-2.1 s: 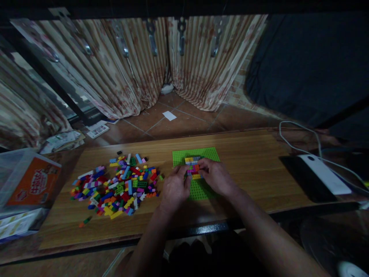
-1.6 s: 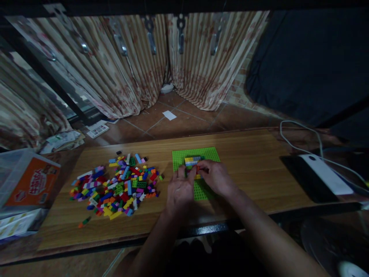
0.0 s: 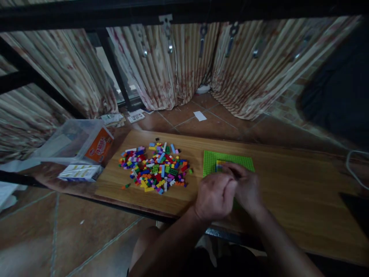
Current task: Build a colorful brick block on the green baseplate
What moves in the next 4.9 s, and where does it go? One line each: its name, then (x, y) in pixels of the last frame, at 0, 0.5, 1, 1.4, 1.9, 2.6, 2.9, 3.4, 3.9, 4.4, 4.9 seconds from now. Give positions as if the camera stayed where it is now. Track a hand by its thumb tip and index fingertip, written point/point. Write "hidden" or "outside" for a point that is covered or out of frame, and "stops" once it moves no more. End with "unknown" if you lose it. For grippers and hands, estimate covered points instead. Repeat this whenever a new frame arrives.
small light blue brick: hidden hidden (162, 192) (166, 187) (200, 179) (241, 171) (234, 171) stops
left hand: (234, 183)/(235, 185) (249, 201)/(245, 201) (238, 203)/(239, 204) (237, 207)/(236, 205) (208, 177)/(212, 179) (219, 178)/(219, 169) (221, 180)/(220, 170) (221, 182)/(222, 170) stops

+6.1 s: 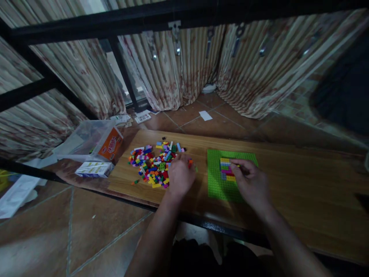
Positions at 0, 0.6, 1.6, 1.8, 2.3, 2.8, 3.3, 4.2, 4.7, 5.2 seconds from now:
red brick: hidden (197, 157) (253, 170) (245, 171) (241, 169) stops
left hand: (193, 165)/(193, 161) (200, 160)/(199, 161) (224, 166)/(220, 162) (225, 170)/(218, 163) (227, 175)/(223, 167) (227, 176)/(222, 168) (227, 177)/(223, 168) (252, 193)/(259, 190) (247, 190)/(256, 190) (248, 194)/(259, 194)
right hand: (232, 164)/(230, 163) (261, 159)/(256, 159) (254, 174)/(251, 171) (246, 175)/(244, 170) (245, 172)/(243, 163) (242, 165)/(244, 163) (242, 167)/(242, 163) (204, 174)/(201, 170) unknown

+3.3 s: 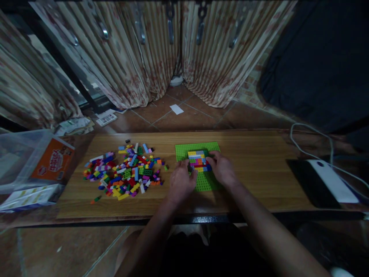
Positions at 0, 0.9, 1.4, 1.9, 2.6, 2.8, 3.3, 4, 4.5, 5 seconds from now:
small lime green brick: (166, 167) (166, 167) hidden hidden (204, 160) (203, 160) (204, 159) (203, 160) (205, 159) hidden
left hand: (194, 171)/(190, 162) (209, 185)/(215, 180) (204, 184)/(211, 181) (207, 186)/(214, 185) (219, 193)/(219, 198) (219, 194)/(218, 198) stops
right hand: (207, 157)/(208, 154) (171, 173)/(169, 169) unknown

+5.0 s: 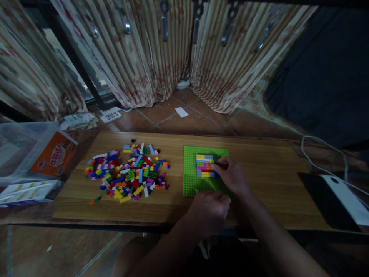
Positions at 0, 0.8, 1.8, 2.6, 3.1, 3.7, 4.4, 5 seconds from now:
long yellow brick: hidden hidden (136, 193) (142, 192) (154, 179) (153, 175) stops
left hand: (227, 207)/(225, 209) (240, 214)/(241, 211) (221, 208)/(224, 203) (232, 209)/(229, 211) (233, 211)/(226, 215) (238, 218)/(232, 219) (231, 210)/(231, 209) (228, 213)/(233, 212)
right hand: (211, 164)/(217, 164) (214, 155)/(213, 160) (137, 198)/(135, 193) (145, 193)/(141, 192) (157, 182)/(154, 179) (168, 183)/(171, 180) (166, 189)/(164, 188) (165, 179)/(164, 185)

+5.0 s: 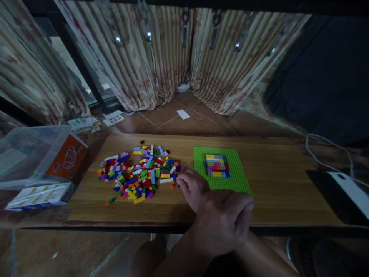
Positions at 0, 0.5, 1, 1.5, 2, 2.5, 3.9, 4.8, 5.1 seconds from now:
tiny orange brick: (178, 183) (206, 175) (231, 168) (229, 169) (228, 169) (228, 169) hidden hidden hidden
left hand: (251, 208)/(254, 207) (231, 189)/(237, 185) (220, 186)/(216, 174) (230, 191)/(222, 174) (231, 192)/(224, 173) (232, 192)/(225, 171) (247, 194)/(250, 191) (226, 186)/(230, 180) (214, 180)/(214, 175)
right hand: (178, 178)/(177, 184) (211, 170)/(206, 173) (233, 168)/(229, 170) (231, 169)/(229, 172) (228, 169)/(229, 169) (228, 169)/(229, 170) (181, 191)/(178, 186) (198, 168)/(191, 165) (233, 151)/(231, 153)

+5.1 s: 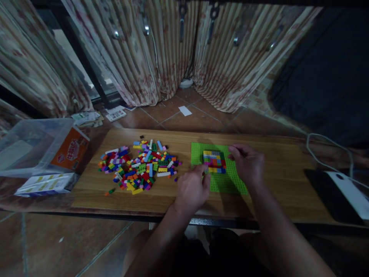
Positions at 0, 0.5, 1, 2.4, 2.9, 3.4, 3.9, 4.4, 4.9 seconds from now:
left hand: (208, 175)/(209, 170) (215, 179)/(214, 176) (220, 183)/(215, 169) (221, 185)/(218, 168) (222, 186)/(218, 172) (234, 182)/(235, 181) (238, 187)/(240, 184) (238, 190)/(238, 186) (237, 190)/(237, 188)
right hand: (229, 147)/(228, 149) (227, 158)/(226, 162) (222, 164)/(220, 166) (222, 164)/(224, 165) (229, 154)/(228, 163) (214, 156)/(214, 163) unknown

